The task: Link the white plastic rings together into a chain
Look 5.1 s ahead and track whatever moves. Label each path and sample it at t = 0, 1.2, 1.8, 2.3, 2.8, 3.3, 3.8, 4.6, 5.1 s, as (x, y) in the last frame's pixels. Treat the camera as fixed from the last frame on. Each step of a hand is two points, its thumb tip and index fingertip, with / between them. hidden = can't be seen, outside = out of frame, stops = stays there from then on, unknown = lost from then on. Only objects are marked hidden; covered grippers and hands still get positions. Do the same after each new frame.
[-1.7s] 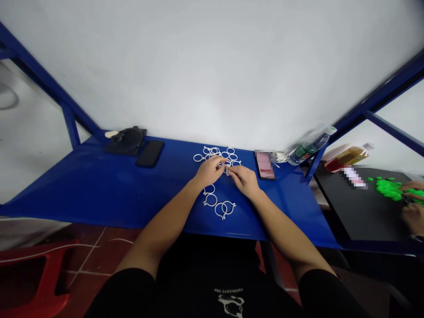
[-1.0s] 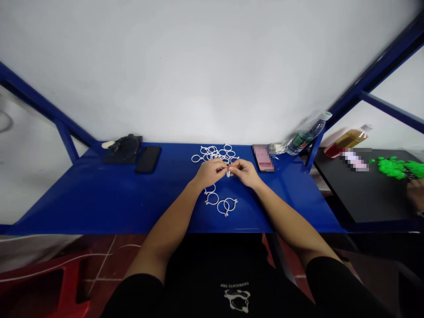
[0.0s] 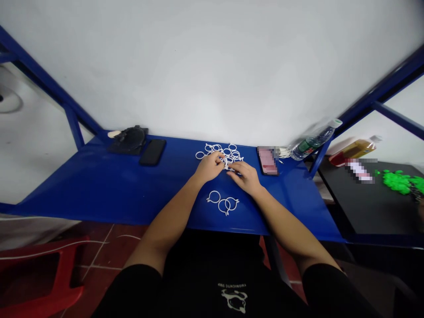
white plastic ring: (215, 196) (215, 196) (220, 183) (225, 164) (232, 167) (233, 169) (235, 167) hidden hidden
white plastic ring: (231, 203) (231, 203) (231, 203) (231, 203) (231, 203) (231, 203) (231, 203) (230, 190) (227, 186)
left hand: (222, 164)/(224, 159) (230, 166)/(230, 167) (218, 181)/(217, 182) (220, 161)/(219, 164) (229, 164)/(231, 163) (232, 165)/(233, 166) (231, 168)/(230, 169) (234, 187)/(233, 187) (228, 181)/(231, 182)
right hand: (228, 173)/(226, 167) (237, 165)/(233, 165) (236, 164)/(233, 161) (228, 172)/(227, 167) (235, 166)/(231, 163) (235, 165)/(233, 165) (239, 164)/(236, 163) stops

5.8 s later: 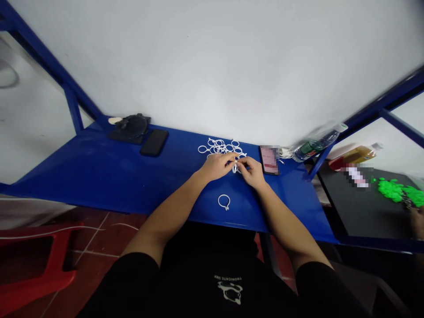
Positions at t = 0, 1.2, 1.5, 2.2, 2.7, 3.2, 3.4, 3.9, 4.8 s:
white plastic ring: (224, 201) (224, 201) (224, 201) (230, 163) (234, 165) (232, 166) (233, 163) hidden hidden
left hand: (233, 162)/(238, 156) (226, 182)/(232, 179) (228, 199)/(234, 187) (229, 157)/(230, 158) (234, 163)/(236, 165) (233, 162)/(234, 165) (233, 159)/(235, 161) (226, 159)/(219, 143) (223, 151)/(221, 150)
right hand: (237, 163)/(236, 164) (243, 157)/(242, 157) (243, 158)/(241, 157) (238, 163)/(236, 162) (237, 164)/(237, 165) (236, 165)/(235, 167) (239, 162)/(237, 162) (232, 167)/(235, 152) (241, 159)/(240, 156)

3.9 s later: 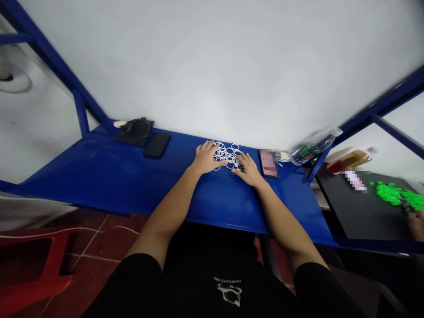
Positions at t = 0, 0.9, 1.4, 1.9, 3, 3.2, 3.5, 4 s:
left hand: (226, 162)/(220, 146) (224, 154)/(222, 152) (226, 164)/(225, 159) (223, 164)/(227, 160) (232, 163)/(237, 158) (233, 164)/(236, 162) (232, 166)/(234, 165) (229, 168)/(232, 170)
right hand: (232, 170)/(235, 155) (241, 162)/(240, 159) (237, 166)/(236, 162) (236, 166)/(235, 163) (237, 168)/(236, 168) (239, 169)/(237, 171) (239, 170)/(239, 173) (235, 171)/(235, 175)

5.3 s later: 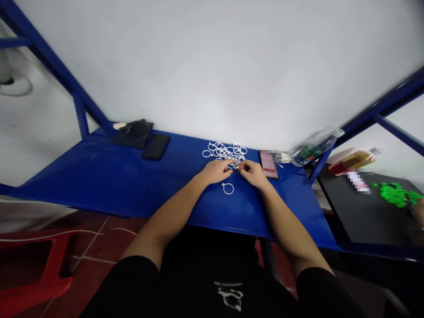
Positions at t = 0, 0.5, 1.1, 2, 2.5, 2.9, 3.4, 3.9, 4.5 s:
white plastic ring: (235, 166) (232, 174) (234, 175) (227, 183) (224, 187) stops
left hand: (231, 171)/(235, 163) (235, 174)/(229, 176) (234, 174)/(229, 177) (233, 182)/(228, 180) (234, 179)/(230, 179) (233, 168)/(232, 170) (235, 168)/(231, 172) (235, 168)/(233, 173) (233, 171)/(233, 174)
right hand: (239, 170)/(237, 169) (237, 174)/(234, 172) (238, 174)/(235, 174) (237, 171)/(232, 164) (237, 169)/(234, 163) (236, 170)/(234, 169) (240, 171)/(234, 172) (241, 170)/(234, 172) (242, 165)/(239, 160)

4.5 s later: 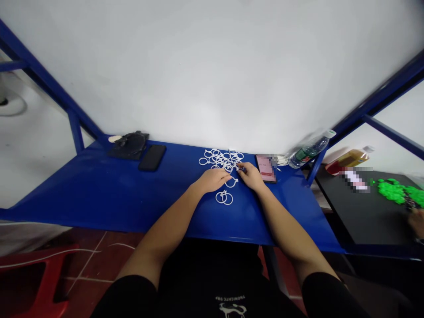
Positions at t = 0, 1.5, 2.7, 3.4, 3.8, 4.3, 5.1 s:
white plastic ring: (231, 182) (228, 197) stops
white plastic ring: hidden (232, 176) (227, 194) stops
white plastic ring: hidden hidden (231, 171) (231, 179) (230, 181) (220, 171) (218, 191)
left hand: (230, 178)/(230, 180) (232, 174)/(234, 174) (228, 172)/(231, 165) (231, 178)/(227, 181) (235, 177)/(226, 182) (226, 170)/(224, 172) (220, 173)/(220, 168)
right hand: (239, 170)/(236, 165) (237, 174)/(236, 175) (237, 174)/(232, 167) (235, 179)/(234, 179) (241, 171)/(236, 164) (239, 175)/(234, 173) (241, 173)/(238, 177)

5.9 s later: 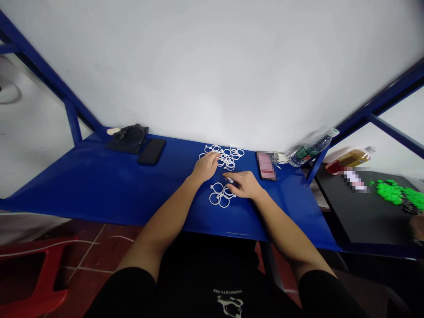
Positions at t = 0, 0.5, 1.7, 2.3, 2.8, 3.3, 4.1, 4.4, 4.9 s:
white plastic ring: (219, 159) (231, 182) stops
left hand: (216, 158)/(221, 156) (214, 161)/(219, 165) (229, 174)/(231, 175) (225, 171)/(229, 168) (226, 170)/(227, 172) (228, 173)/(231, 172) (228, 165)/(226, 168) (227, 163)/(219, 170) (222, 156)/(221, 152)
right hand: (227, 184)/(222, 176) (233, 170)/(229, 164) (245, 158)/(243, 164) (251, 157)/(254, 159) (242, 161)/(242, 160) (243, 164)/(243, 163) (241, 164)/(238, 161) (244, 161)/(245, 160) (246, 162)/(245, 159)

